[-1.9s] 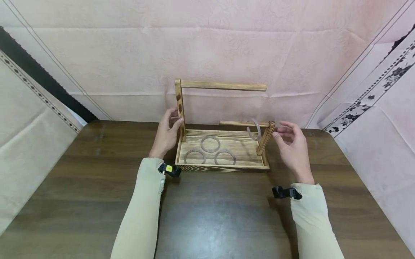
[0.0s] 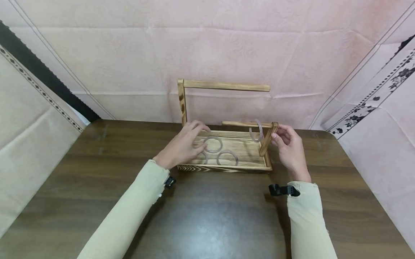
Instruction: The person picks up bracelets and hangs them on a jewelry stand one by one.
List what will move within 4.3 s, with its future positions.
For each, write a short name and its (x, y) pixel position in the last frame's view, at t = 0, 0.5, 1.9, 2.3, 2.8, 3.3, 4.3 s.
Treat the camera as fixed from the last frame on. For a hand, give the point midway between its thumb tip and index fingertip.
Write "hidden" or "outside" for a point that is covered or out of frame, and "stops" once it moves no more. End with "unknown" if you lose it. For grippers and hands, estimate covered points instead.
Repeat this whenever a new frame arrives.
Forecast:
left hand: (207, 138) (218, 145) (236, 159) (234, 160) (233, 163) (234, 163) (236, 161)

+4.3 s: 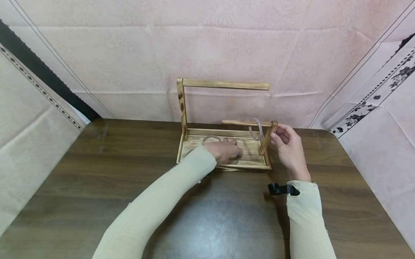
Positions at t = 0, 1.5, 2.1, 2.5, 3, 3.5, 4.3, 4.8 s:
translucent pale purple bracelet: (229, 157) (232, 154) (234, 151) (233, 149) (230, 147) (228, 147) (223, 143) (219, 138)
left hand: (235, 160) (236, 156) (239, 155) (238, 152) (236, 149) (233, 147) (226, 145) (220, 141)

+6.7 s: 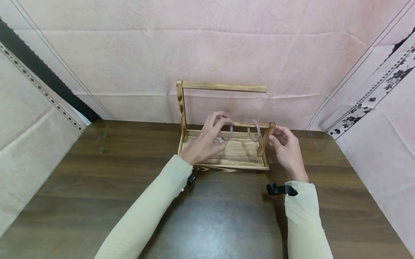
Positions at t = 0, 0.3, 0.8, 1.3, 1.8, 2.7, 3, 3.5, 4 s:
translucent pale purple bracelet: (226, 132) (227, 132) (230, 132) (232, 132) (234, 132) (235, 132) (236, 131) stops
left hand: (228, 134) (229, 134) (232, 134) (234, 135) (237, 135) (237, 134) (238, 134) (230, 129) (207, 118)

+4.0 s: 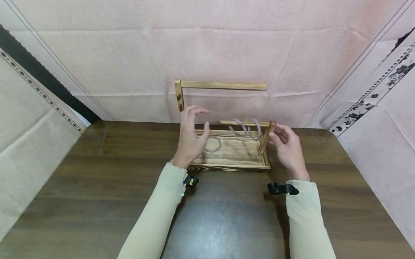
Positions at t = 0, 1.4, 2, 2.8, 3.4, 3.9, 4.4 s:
left hand: (207, 117) (181, 115) (181, 119) stops
right hand: (269, 130) (272, 129) (272, 128) (249, 135) (221, 146) (210, 151) (204, 151)

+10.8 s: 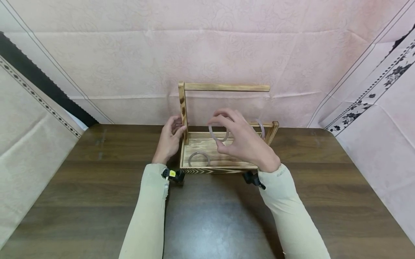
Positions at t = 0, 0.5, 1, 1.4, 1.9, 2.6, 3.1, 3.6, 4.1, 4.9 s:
translucent pale purple bracelet: (219, 132) (224, 123) (230, 116) (236, 111) (242, 107) (254, 100) (260, 98) (266, 97) (266, 96) (262, 93)
right hand: (212, 133) (217, 124) (222, 116) (229, 112) (234, 109) (246, 101) (254, 99) (259, 96) (260, 95) (256, 93)

